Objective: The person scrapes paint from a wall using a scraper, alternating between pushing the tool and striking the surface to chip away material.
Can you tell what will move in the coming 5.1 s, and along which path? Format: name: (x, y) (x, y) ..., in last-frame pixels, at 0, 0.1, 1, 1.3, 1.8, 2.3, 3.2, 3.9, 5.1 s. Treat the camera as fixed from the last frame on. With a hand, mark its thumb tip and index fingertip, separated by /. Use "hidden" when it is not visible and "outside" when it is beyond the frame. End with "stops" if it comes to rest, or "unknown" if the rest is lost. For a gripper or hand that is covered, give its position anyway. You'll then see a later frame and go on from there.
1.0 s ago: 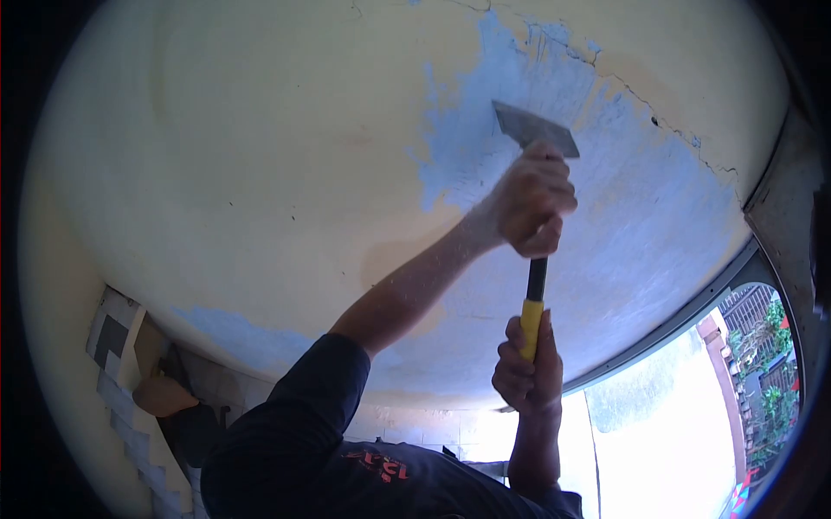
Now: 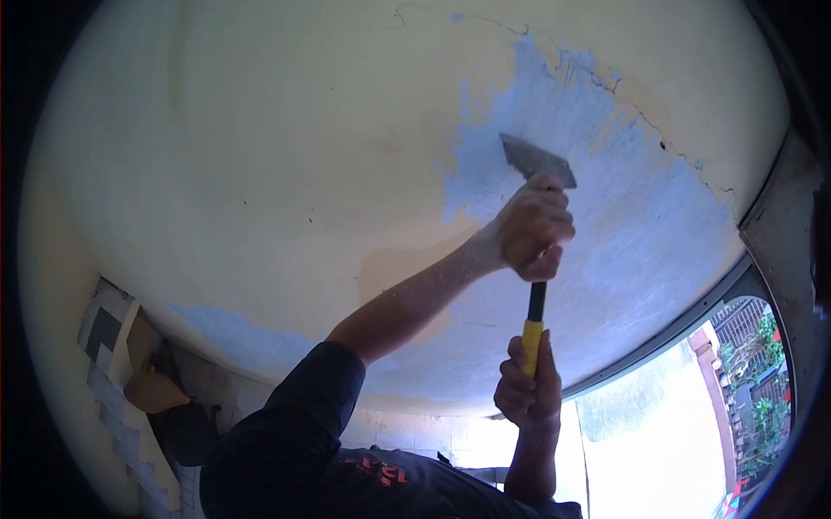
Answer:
long scraper with yellow and black handle: (539, 266) (537, 264) (508, 261) (539, 218) (504, 276) (525, 216) (516, 226) (503, 255) (540, 223)
left hand: (559, 255)/(542, 243) (559, 246)/(540, 236) (534, 242)/(512, 231) (564, 185)/(542, 178) (527, 258)/(507, 247) (551, 189)/(530, 183) (537, 206)/(518, 196) (526, 232)/(505, 222) (567, 201)/(541, 188)
right hand: (549, 330)/(521, 358) (549, 326)/(521, 354) (518, 330)/(488, 358) (550, 287)/(517, 316) (514, 344)/(483, 376) (536, 288)/(498, 321) (525, 303)/(486, 335) (514, 328)/(477, 361) (546, 298)/(510, 333)

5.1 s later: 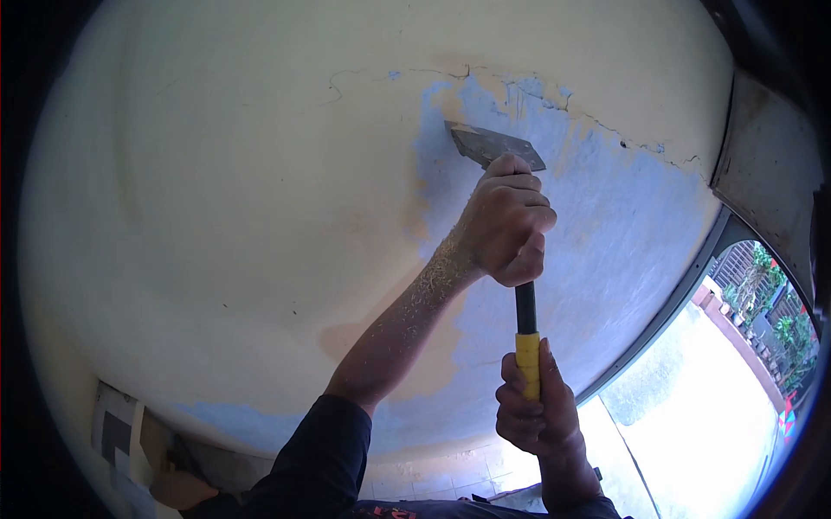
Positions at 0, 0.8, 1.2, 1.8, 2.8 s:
long scraper with yellow and black handle: (523, 272) (519, 264) (522, 286) (523, 275) (491, 462)
left hand: (546, 245)/(516, 236) (544, 224)/(509, 221) (551, 242)/(514, 238) (548, 235)/(515, 229) (357, 436)/(395, 426)
right hand: (546, 339)/(520, 384) (544, 336)/(515, 384) (546, 353)/(513, 399) (554, 344)/(523, 394) (505, 496)/(507, 498)

